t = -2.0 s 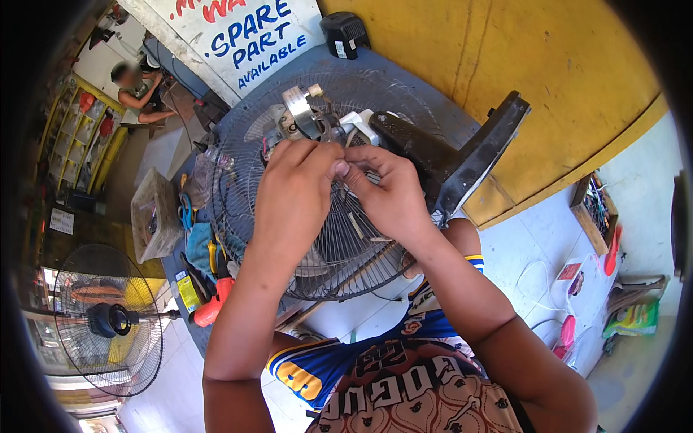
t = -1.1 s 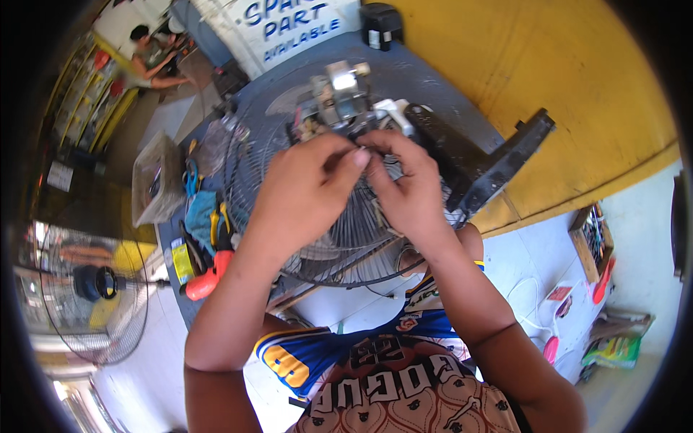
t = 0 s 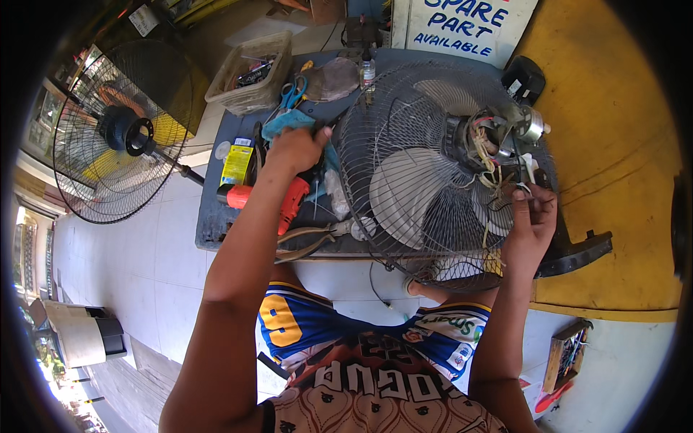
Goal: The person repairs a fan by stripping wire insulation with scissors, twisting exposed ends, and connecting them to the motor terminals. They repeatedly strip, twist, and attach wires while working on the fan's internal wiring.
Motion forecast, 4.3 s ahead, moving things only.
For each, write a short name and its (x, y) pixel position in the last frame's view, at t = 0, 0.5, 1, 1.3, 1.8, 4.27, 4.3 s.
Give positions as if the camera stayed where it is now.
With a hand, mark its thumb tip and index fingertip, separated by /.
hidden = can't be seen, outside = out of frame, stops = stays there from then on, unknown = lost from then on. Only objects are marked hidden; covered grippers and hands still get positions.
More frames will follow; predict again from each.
yellow-handled cutting pliers: (314, 132) (283, 109) (477, 171) (480, 174) (476, 175) (290, 146) (290, 146)
thin black wire: (520, 188) (513, 183) (511, 183) (510, 183) (510, 182) (535, 190) (538, 191)
left hand: (326, 138)/(308, 131) (289, 114)/(290, 113) (422, 182)/(449, 158) (421, 181)/(448, 162) (418, 181)/(444, 163) (294, 109)/(282, 101) (296, 108)/(282, 99)
right hand: (517, 191)/(524, 188) (511, 189)/(515, 183) (508, 190)/(512, 184) (505, 189)/(509, 186) (506, 190)/(510, 185) (533, 192)/(535, 176) (533, 193)/(535, 178)

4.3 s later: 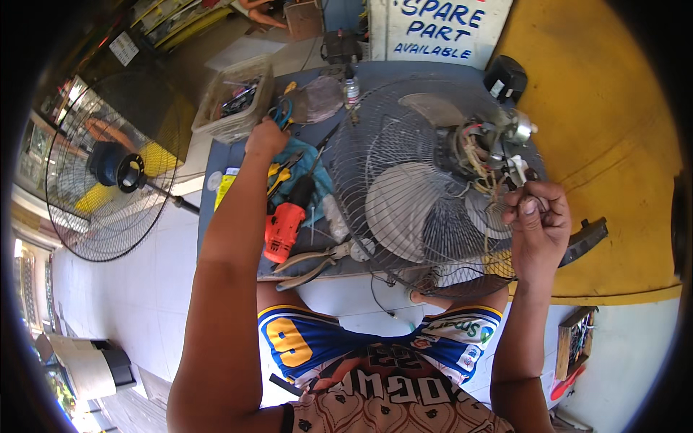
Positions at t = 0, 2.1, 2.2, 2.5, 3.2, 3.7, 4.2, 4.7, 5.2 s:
blue-handled scissors: (279, 117) (445, 209) (451, 210) (462, 205) (462, 212) (466, 221) (427, 183) (366, 197) (418, 214)
thin black wire: (530, 198) (517, 179) (514, 179) (505, 186) (504, 201) (500, 190) (511, 192) (497, 164) (497, 177)
left hand: (283, 132)/(268, 123) (402, 255)/(431, 184) (410, 252)/(442, 182) (416, 245)/(460, 179) (404, 246)/(466, 192) (429, 281)/(457, 198) (387, 261)/(413, 163) (373, 268)/(356, 171) (390, 267)/(411, 191)
right hand: (525, 201)/(526, 186) (518, 180)/(508, 178) (514, 182)/(504, 178) (500, 186)/(491, 181) (497, 202)/(503, 199) (496, 199)/(498, 197) (519, 193)/(512, 176) (495, 170)/(499, 149) (497, 177)/(494, 171)

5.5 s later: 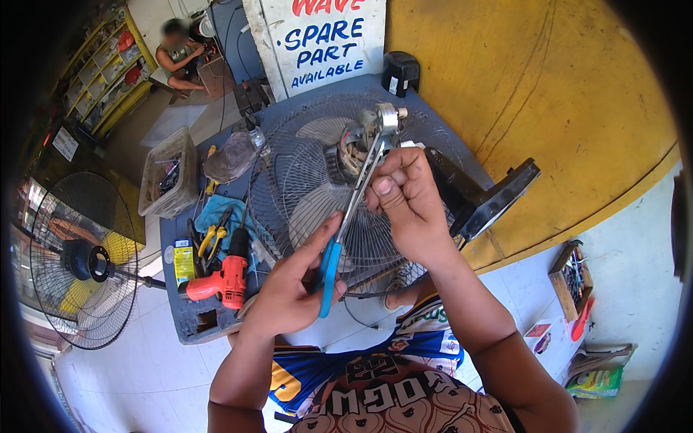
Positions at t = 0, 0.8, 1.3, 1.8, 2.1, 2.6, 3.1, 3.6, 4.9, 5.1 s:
blue-handled scissors: (342, 229) (336, 227) (338, 232) (337, 231) (346, 233) (346, 235) (355, 242) (217, 209) (202, 251) (202, 251)
thin black wire: (378, 178) (366, 189) (371, 193) (365, 197) (363, 185) (362, 191) (367, 199) (377, 164) (441, 163) (434, 167)
left hand: (340, 287)/(330, 214) (331, 273)/(327, 208) (334, 277)/(333, 214) (323, 273)/(330, 215) (341, 302)/(343, 217) (318, 301)/(346, 217) (321, 307)/(363, 225) (235, 256)/(210, 200) (388, 206)/(370, 200) (376, 206)/(367, 205)
right hand: (377, 178)/(378, 169) (357, 194)/(358, 188) (360, 199)/(365, 191) (360, 204)/(367, 193) (364, 190)/(361, 188) (364, 195)/(358, 199) (373, 202)/(370, 207) (391, 183)/(368, 164) (440, 164)/(431, 145) (432, 169)/(431, 141)

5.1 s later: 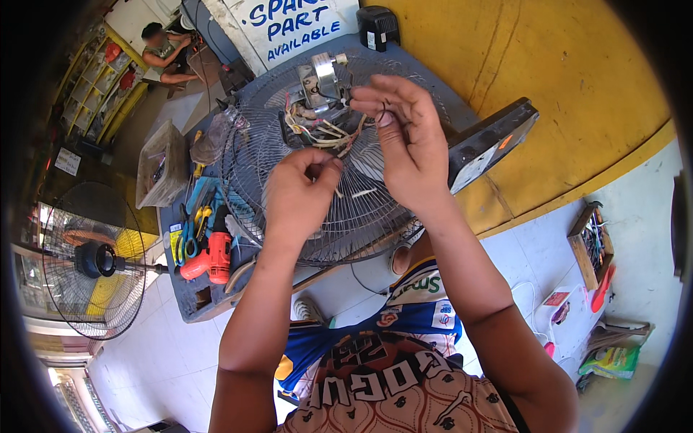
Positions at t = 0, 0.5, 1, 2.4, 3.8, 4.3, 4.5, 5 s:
thin black wire: (382, 110) (356, 136) (354, 144) (327, 177) (329, 183) (349, 173) (340, 186) (330, 192)
cream insulation sleeve: hidden (326, 151) (329, 163) (323, 183) (324, 193) (341, 181) (334, 196) (325, 202)
left hand: (338, 165)/(332, 165) (327, 155)/(329, 159) (332, 169)/(331, 160) (295, 201)/(294, 191) (314, 209)/(307, 202) (338, 197)/(331, 178) (316, 215)/(315, 211) (303, 216)/(313, 219)
right hand: (382, 114)/(372, 82) (369, 140)/(358, 123) (364, 142)/(372, 111) (339, 182)/(335, 172) (339, 189)/(338, 177) (352, 184)/(347, 172) (347, 194)/(343, 183) (338, 201)/(338, 191)

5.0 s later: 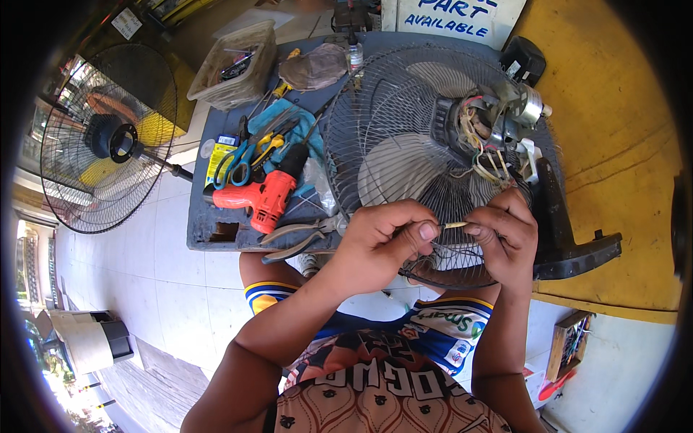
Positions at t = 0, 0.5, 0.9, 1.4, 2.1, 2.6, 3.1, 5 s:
thin black wire: (474, 224) (468, 222) (491, 206) (491, 204) (529, 164) (523, 173) (526, 165) (485, 186)
cream insulation sleeve: (455, 225) (438, 221) (459, 200) (456, 194) (355, 169) (399, 180) (403, 169) (449, 175)
left hand: (433, 230)/(434, 234) (400, 220)/(406, 219) (258, 139)/(259, 115) (425, 195)/(454, 172) (350, 167)/(350, 176) (407, 190)/(413, 172) (422, 174)/(424, 168) (457, 180)/(459, 168)
right hand: (464, 229)/(468, 219) (456, 225)/(459, 217) (472, 209)/(478, 199) (470, 206)/(475, 190) (546, 253)/(564, 227) (536, 211)/(522, 199) (544, 194)/(528, 188) (481, 206)/(480, 190)

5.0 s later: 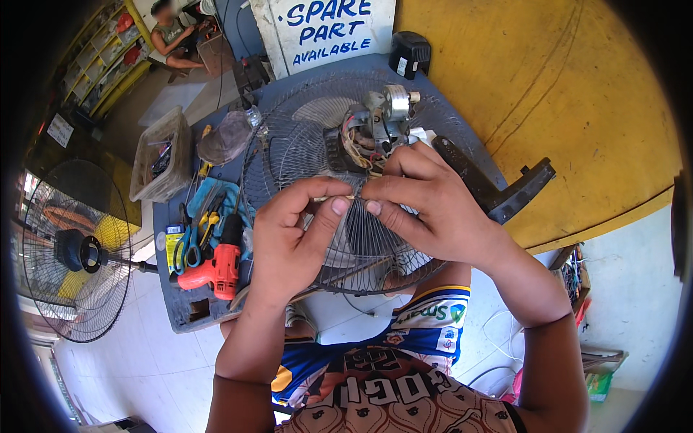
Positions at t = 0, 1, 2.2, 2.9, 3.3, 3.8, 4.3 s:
thin black wire: (361, 196) (362, 192) (366, 193) (369, 174) (375, 169) (371, 164) (381, 140)
cream insulation sleeve: (337, 198) (334, 199) (342, 195) (343, 177) (353, 175) (364, 168) (405, 132)
left hand: (344, 200)/(344, 188) (342, 203)/(342, 190) (340, 200)/(341, 187) (362, 179)/(357, 169) (369, 175)/(363, 169) (359, 176)/(356, 162) (371, 149)/(362, 143)
right hand: (375, 211)/(368, 199) (378, 208)/(375, 197) (378, 204)/(377, 193) (381, 186)/(381, 151) (382, 182)/(383, 168) (380, 169)/(380, 158) (392, 155)/(387, 138)

